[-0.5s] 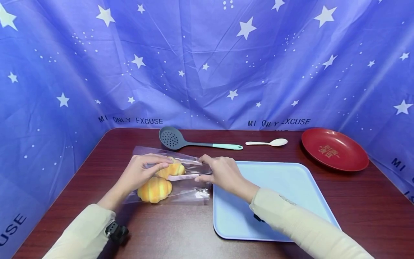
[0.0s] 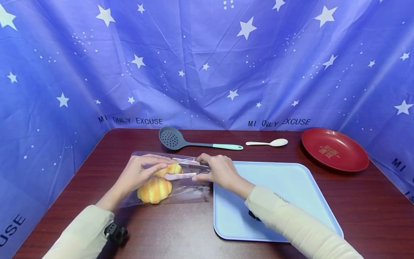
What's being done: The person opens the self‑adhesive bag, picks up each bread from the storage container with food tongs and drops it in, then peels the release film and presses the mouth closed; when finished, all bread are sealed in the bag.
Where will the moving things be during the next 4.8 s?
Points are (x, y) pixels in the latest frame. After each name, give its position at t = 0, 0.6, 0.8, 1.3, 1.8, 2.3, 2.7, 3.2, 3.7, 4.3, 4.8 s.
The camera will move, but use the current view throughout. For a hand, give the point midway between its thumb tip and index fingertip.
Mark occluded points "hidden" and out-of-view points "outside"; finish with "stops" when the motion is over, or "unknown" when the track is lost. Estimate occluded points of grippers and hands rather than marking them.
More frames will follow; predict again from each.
pink-tipped food tongs: (200, 169) (203, 170) (203, 169) (215, 169) (248, 170) (301, 174) (332, 177) (356, 183) (372, 193) (379, 206) (377, 212)
right hand: (197, 171) (201, 171) (200, 170) (209, 170) (238, 171) (277, 172) (306, 175) (336, 180) (357, 190) (369, 201) (368, 207)

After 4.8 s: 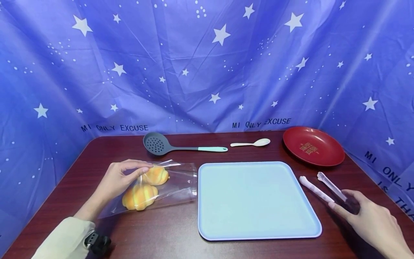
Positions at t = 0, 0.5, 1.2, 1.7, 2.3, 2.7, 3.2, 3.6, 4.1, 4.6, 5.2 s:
pink-tipped food tongs: (339, 201) (331, 204) (326, 201) (324, 201) (311, 203) stops
left hand: (150, 169) (151, 168) (152, 169) (152, 169) (153, 168) (154, 168) (155, 168) (155, 168) (155, 168) (158, 168) (177, 156)
right hand: (343, 198) (335, 201) (329, 205) (329, 200) (282, 171) (240, 168) (202, 175) (185, 183) (178, 194) (178, 201) (178, 209)

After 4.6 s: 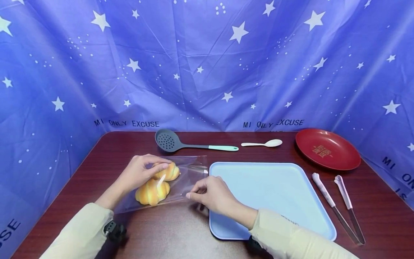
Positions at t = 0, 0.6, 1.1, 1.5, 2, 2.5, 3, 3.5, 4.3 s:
clear plastic bag: (163, 182) (166, 182) (167, 183) (168, 183) (170, 180) (164, 182) (171, 174) (182, 163) (177, 161)
striped yellow bread roll: (153, 192) (153, 192) (153, 192) (153, 192) (161, 192) (161, 193) (176, 191) (193, 175) (193, 176)
left hand: (171, 165) (190, 154) (198, 155) (201, 161) (193, 155) (180, 144) (170, 131) (160, 124) (142, 129)
right hand: (191, 198) (191, 207) (190, 208) (191, 208) (195, 202) (198, 191) (208, 173) (222, 154) (217, 142)

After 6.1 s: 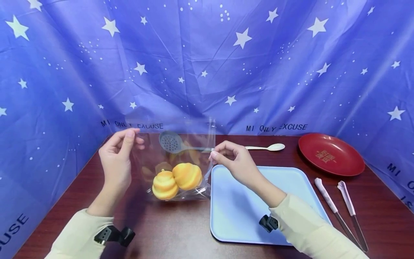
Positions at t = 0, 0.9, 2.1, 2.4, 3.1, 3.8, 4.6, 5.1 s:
clear plastic bag: (175, 160) (178, 159) (179, 159) (178, 160) (181, 162) stops
left hand: (136, 130) (144, 134) (142, 130) (144, 129) (151, 130) (155, 130) (158, 131) (160, 132)
right hand: (214, 155) (213, 140) (212, 121) (177, 126) (148, 127) (151, 127) (157, 125) (162, 128)

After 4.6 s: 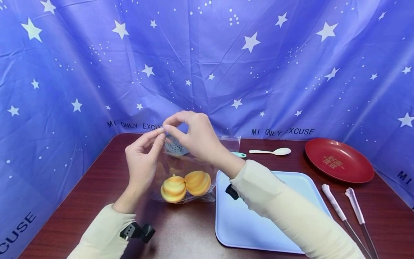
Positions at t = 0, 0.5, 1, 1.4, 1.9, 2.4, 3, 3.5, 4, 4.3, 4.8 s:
clear plastic bag: (190, 165) (190, 166) (192, 166) (192, 166) (192, 166) (193, 167) (192, 164) (188, 162) (185, 160) (183, 159) (180, 158)
striped yellow bread roll: (198, 183) (198, 184) (198, 184) (199, 185) (199, 184) (200, 185) (199, 183) (198, 182) (194, 179) (192, 178) (190, 176)
thin clear release film strip: hidden hidden hidden hidden hidden hidden (180, 127) (186, 124) (200, 119) (208, 118) (226, 118)
left hand: (166, 133) (168, 134) (171, 135) (172, 135) (174, 133) (177, 134) (170, 131) (162, 130) (153, 127) (149, 126) (146, 125)
right hand: (165, 127) (171, 131) (173, 130) (173, 130) (172, 129) (176, 126) (186, 117) (199, 115) (218, 112) (231, 111) (258, 109)

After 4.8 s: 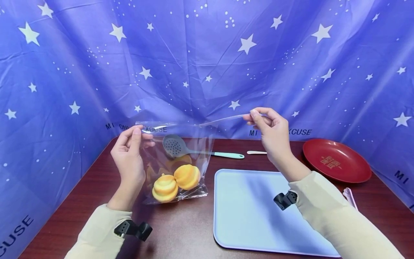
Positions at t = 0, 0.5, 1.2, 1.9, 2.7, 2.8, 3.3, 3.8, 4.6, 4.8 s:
striped yellow bread roll: (165, 189) (165, 188) (166, 189) (163, 188) (161, 181) stops
thin clear release film strip: (223, 119) (241, 121) (257, 126) (266, 150) (217, 165) (212, 171) (207, 198) (219, 226) (213, 227) (213, 227)
right hand: (254, 110) (281, 114) (303, 118) (290, 126) (227, 141) (222, 146) (214, 170) (214, 188) (208, 192) (209, 192)

